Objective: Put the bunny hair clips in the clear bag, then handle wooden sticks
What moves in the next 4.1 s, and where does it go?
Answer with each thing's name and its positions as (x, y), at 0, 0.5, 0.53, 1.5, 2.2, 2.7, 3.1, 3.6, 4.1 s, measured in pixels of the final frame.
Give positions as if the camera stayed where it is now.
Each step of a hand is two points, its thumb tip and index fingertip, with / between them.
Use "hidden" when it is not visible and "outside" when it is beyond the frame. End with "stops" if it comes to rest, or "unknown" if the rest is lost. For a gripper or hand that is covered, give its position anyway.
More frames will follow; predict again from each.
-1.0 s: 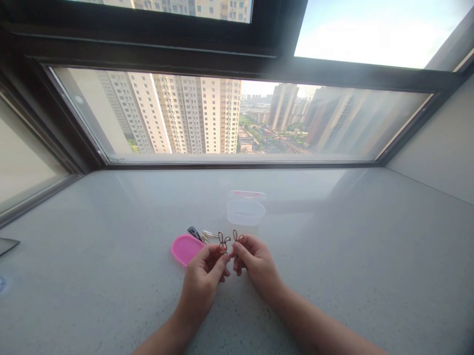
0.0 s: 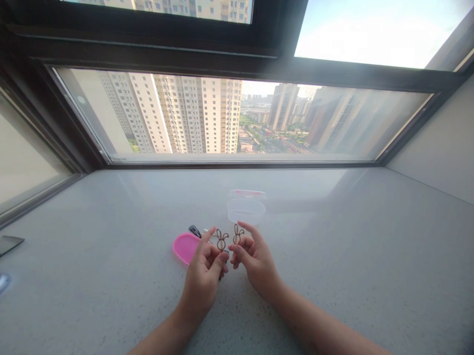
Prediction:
left hand: (226, 250)/(215, 228) (229, 252)/(226, 239) (229, 252)/(226, 239) (228, 252)/(221, 232) (227, 252)/(222, 233) (228, 252)/(222, 232) (227, 252)/(221, 233) (227, 251)/(221, 232) (228, 252)/(222, 236)
right hand: (233, 246)/(238, 224) (233, 245)/(236, 226) (233, 246)/(236, 226) (232, 247)/(235, 225) (232, 247)/(234, 228) (232, 247)/(233, 228) (233, 246)/(235, 228) (232, 245)/(237, 223) (233, 242)/(232, 243)

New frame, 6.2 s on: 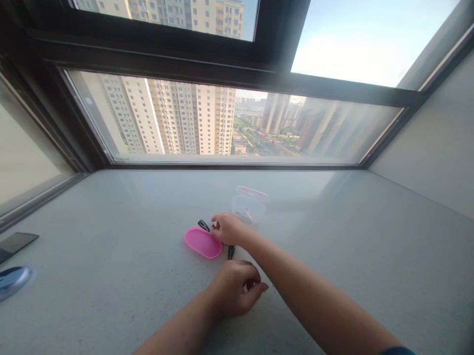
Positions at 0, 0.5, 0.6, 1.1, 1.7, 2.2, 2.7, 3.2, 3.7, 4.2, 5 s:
beige wooden stick clip: hidden hidden hidden hidden (229, 226) (240, 231) (237, 241) (235, 236) (238, 240) (232, 242) (233, 237)
beige wooden stick clip: hidden hidden hidden hidden hidden (251, 226) (245, 238) (242, 239) (240, 228) (247, 227) (247, 228)
left hand: (263, 287)/(258, 293) (261, 272)/(251, 288) (261, 270)/(250, 288) (260, 269)/(251, 286) (260, 276)/(255, 288) (252, 259)/(252, 259) (235, 242)/(233, 241) (230, 238)/(229, 237) (232, 240)/(232, 240) (227, 233)/(229, 241) (239, 238)/(239, 240)
right hand: (213, 231)/(211, 223) (225, 229)/(224, 226) (228, 227)/(225, 223) (220, 231)/(222, 226) (228, 225)/(222, 220) (243, 223)/(246, 225) (244, 241)/(240, 235) (247, 227)/(235, 228) (244, 232)/(237, 229) (247, 231)/(244, 230) (246, 229)/(242, 232)

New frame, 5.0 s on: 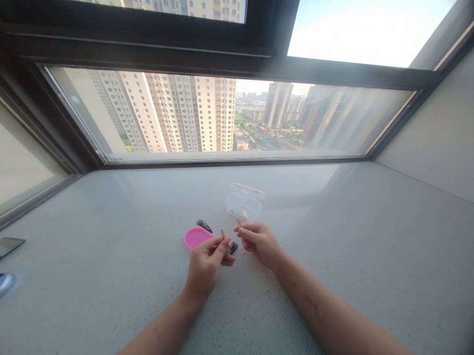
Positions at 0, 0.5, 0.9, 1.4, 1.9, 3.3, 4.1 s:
beige wooden stick clip: (224, 239) (215, 235) (252, 268) (242, 253) (239, 252) (240, 254) (224, 238)
left hand: (230, 239)/(232, 241) (220, 237)/(225, 244) (252, 275)/(254, 287) (242, 260)/(248, 265) (240, 258)/(245, 263) (239, 258)/(247, 263) (228, 239)/(231, 243)
right hand: (239, 229)/(236, 232) (247, 224)/(241, 227) (248, 220)/(247, 225) (248, 220)/(247, 222) (241, 227)/(238, 230) (241, 226)/(234, 232) (232, 241)/(229, 237)

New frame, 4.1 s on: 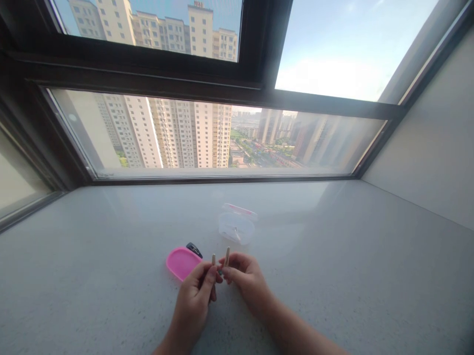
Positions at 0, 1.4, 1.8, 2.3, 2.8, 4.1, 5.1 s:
left hand: (218, 267)/(222, 272) (219, 271)/(218, 262) (219, 272)/(221, 269) (221, 273)/(222, 277) (218, 271)/(215, 258) (221, 271)/(215, 251) (219, 272)/(209, 248)
right hand: (222, 270)/(220, 264) (220, 269)/(219, 260) (224, 265)/(224, 263) (224, 275)/(220, 254) (220, 273)/(223, 242) stops

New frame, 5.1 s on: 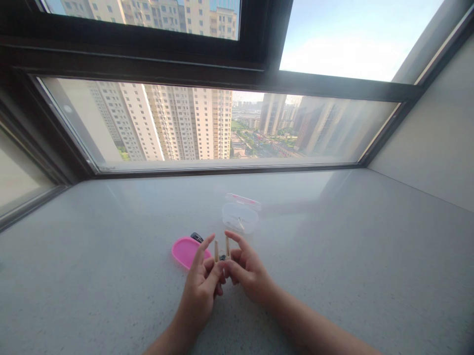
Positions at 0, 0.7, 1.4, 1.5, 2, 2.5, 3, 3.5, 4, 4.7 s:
left hand: (224, 260)/(213, 237) (227, 261)/(225, 255) (226, 259)/(224, 256) (226, 259)/(223, 255) (227, 259)/(227, 257) (223, 255)/(224, 259) (219, 257)/(223, 257) (221, 260)/(221, 254) (223, 258)/(224, 256) (224, 258)/(224, 260)
right hand: (225, 261)/(226, 234) (229, 259)/(227, 234) (229, 256)/(227, 235) (229, 255)/(224, 243) (228, 256)/(222, 257) (230, 253)/(226, 261) (231, 250)/(224, 257) (229, 253)/(227, 253) (223, 260)/(226, 264) (219, 264)/(226, 270)

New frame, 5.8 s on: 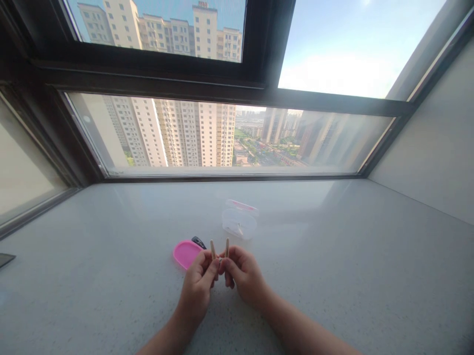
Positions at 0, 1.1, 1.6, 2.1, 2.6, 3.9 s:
left hand: (220, 259)/(221, 261) (225, 262)/(228, 256) (225, 263)/(228, 257) (226, 263)/(229, 256) (225, 262)/(227, 260) (229, 265)/(228, 260)
right hand: (223, 259)/(221, 260) (222, 258)/(221, 260) (223, 256)/(222, 259) (224, 256)/(223, 260) (224, 256)/(223, 259) (233, 254)/(226, 261)

